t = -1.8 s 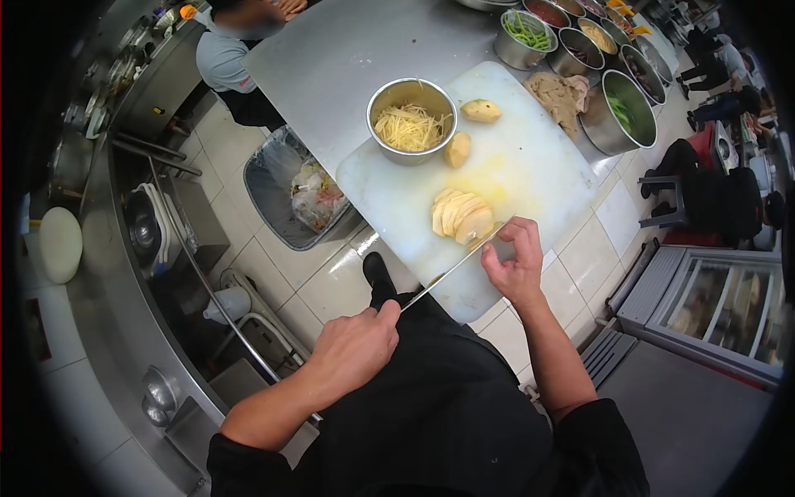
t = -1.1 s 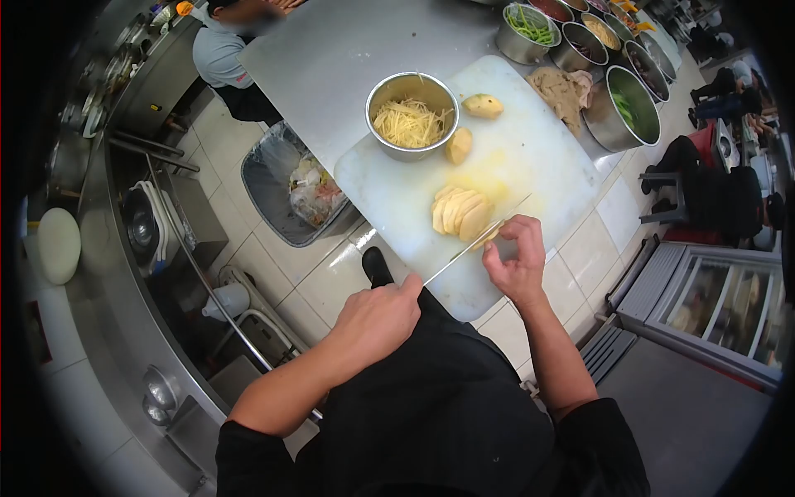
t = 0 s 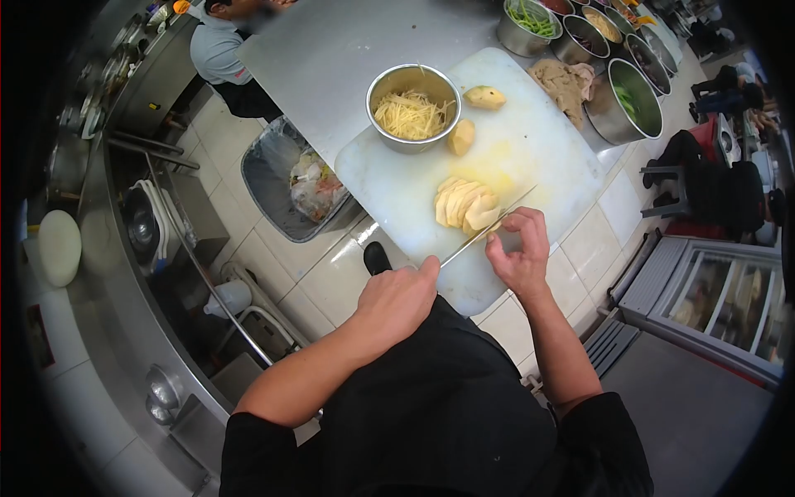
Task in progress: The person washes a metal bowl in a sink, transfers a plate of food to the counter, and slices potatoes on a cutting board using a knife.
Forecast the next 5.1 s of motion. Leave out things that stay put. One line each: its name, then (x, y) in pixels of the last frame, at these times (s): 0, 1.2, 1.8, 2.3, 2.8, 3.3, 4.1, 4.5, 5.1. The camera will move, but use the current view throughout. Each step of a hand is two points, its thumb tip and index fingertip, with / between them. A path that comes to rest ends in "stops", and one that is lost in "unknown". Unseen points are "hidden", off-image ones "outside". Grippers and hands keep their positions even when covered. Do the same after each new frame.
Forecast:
chef's knife: (475, 241) (443, 265) (433, 268) (410, 255) (398, 259) (426, 267) (453, 276) (456, 278) (444, 270)
peeled potato chunk: (492, 229) (493, 242) (493, 242) (493, 242) (493, 242) (503, 244) (517, 248) (518, 247) (491, 232)
left hand: (427, 289)/(417, 279) (419, 295)/(414, 285) (392, 306)/(383, 300) (366, 313)/(358, 310) (358, 315)/(352, 316) (389, 318)/(377, 312) (409, 315)/(397, 309) (411, 316)/(403, 310) (401, 319)/(397, 306)
right hand: (495, 236)/(507, 223) (483, 216)/(475, 213) (507, 188)/(501, 186) (522, 217)/(512, 208) (483, 208)/(484, 204) (484, 254)/(510, 227) (520, 268)/(534, 235) (524, 266)/(536, 235) (494, 243)/(508, 225)

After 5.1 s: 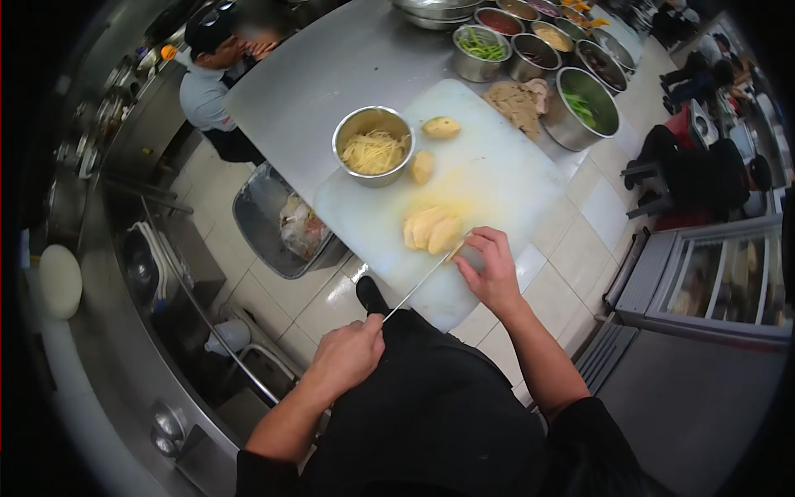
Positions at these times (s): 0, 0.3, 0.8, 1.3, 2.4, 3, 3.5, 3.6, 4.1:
chef's knife: (416, 288) (420, 287) (424, 278) (424, 285) (424, 285) (444, 262) (440, 258) (436, 267) (430, 272)
left hand: (380, 336)/(376, 325) (385, 332)/(380, 322) (388, 327)/(381, 323) (384, 335)/(376, 330) (384, 335)/(374, 330) (407, 308)/(399, 304) (400, 305)/(392, 302) (394, 314)/(386, 310) (393, 320)/(384, 318)

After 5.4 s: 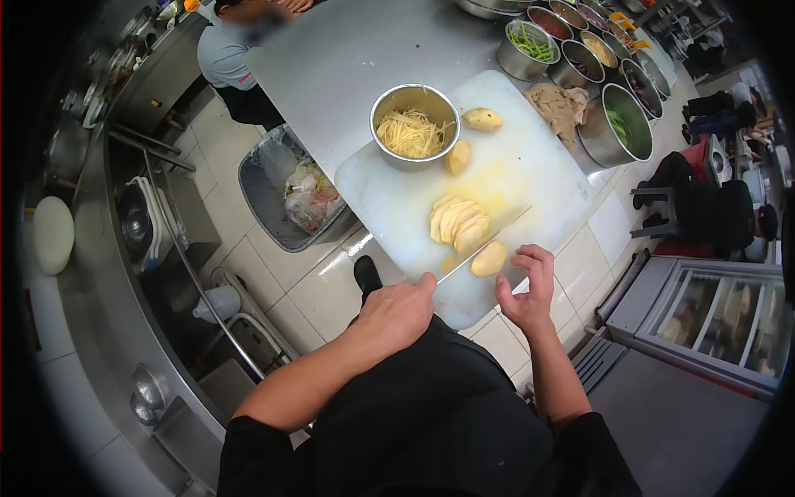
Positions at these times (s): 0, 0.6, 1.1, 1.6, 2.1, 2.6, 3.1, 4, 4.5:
chef's knife: (468, 258) (464, 271) (424, 281) (384, 309) (373, 308) (372, 321) (375, 319) (389, 306) (397, 311)
peeled potato chunk: (488, 258) (488, 258) (488, 258) (488, 258) (488, 258) (488, 258) (488, 258) (491, 284) (482, 295)
left hand: (424, 299)/(417, 295) (427, 312)/(426, 293) (376, 334)/(373, 323) (340, 347)/(330, 348) (330, 350)/(320, 351) (333, 356)/(320, 364) (335, 352)/(323, 354) (341, 344)/(332, 342) (354, 336)/(355, 319)
right hand: (503, 275)/(515, 261) (483, 275)/(488, 235) (513, 248)/(516, 235) (475, 244)/(469, 229) (495, 238)/(497, 231) (467, 262)/(466, 249) (500, 247)/(505, 244) (491, 279)/(512, 272) (484, 300)/(497, 298)

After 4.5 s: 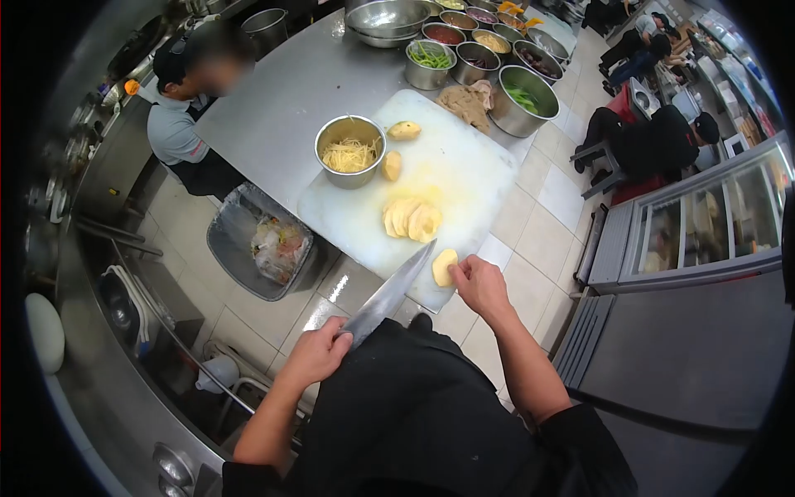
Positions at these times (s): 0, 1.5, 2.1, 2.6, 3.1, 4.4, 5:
chef's knife: (379, 306) (416, 333) (421, 324) (423, 321) (426, 314) (419, 325) (424, 318)
peeled potato chunk: (445, 267) (461, 276) (460, 276) (462, 275) (464, 274) (458, 283) (460, 285)
left hand: (348, 337)/(345, 325) (410, 366)/(396, 339) (415, 358)/(401, 331) (418, 356)/(404, 328) stops
right hand: (451, 275)/(462, 272) (457, 269)/(452, 253) (457, 268)/(452, 253) (457, 269)/(452, 252) (458, 268)/(453, 253) (454, 273)/(447, 260) (454, 273)/(448, 260)

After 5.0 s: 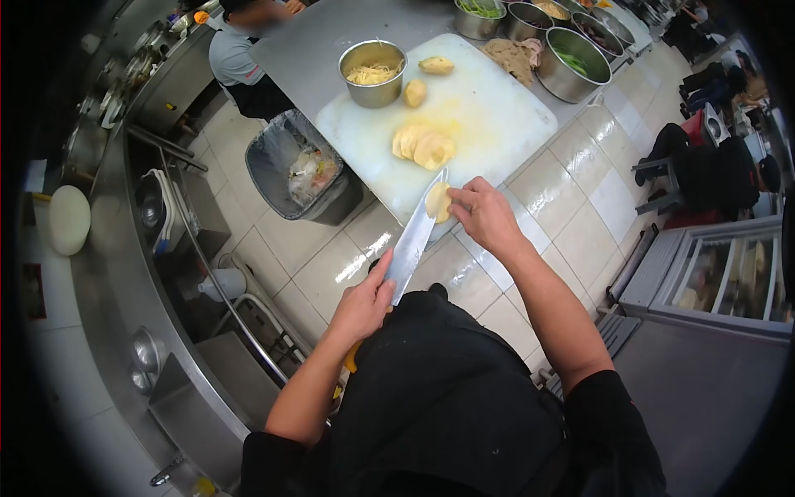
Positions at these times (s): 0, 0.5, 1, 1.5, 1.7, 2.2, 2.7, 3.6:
chef's knife: (409, 248) (413, 247) (416, 246) (415, 251) (422, 243) (427, 244) (432, 238) (393, 252)
thin potato slice: (437, 200) (438, 198) (439, 196) (446, 188) (445, 190) (443, 173) (441, 156) (437, 154)
left hand: (391, 287)/(387, 255) (395, 283)/(390, 250) (397, 280)/(394, 248) (397, 283)/(395, 249) (402, 277)/(399, 245) (407, 274)/(407, 239) (408, 272)/(409, 235) (370, 289)/(369, 258)
right hand: (454, 210)/(451, 194) (453, 208)/(451, 195) (453, 207)/(454, 203) (461, 200)/(463, 199) (460, 201)/(462, 199) (459, 198)/(456, 182) (453, 150)/(453, 144) (463, 206)/(465, 185)

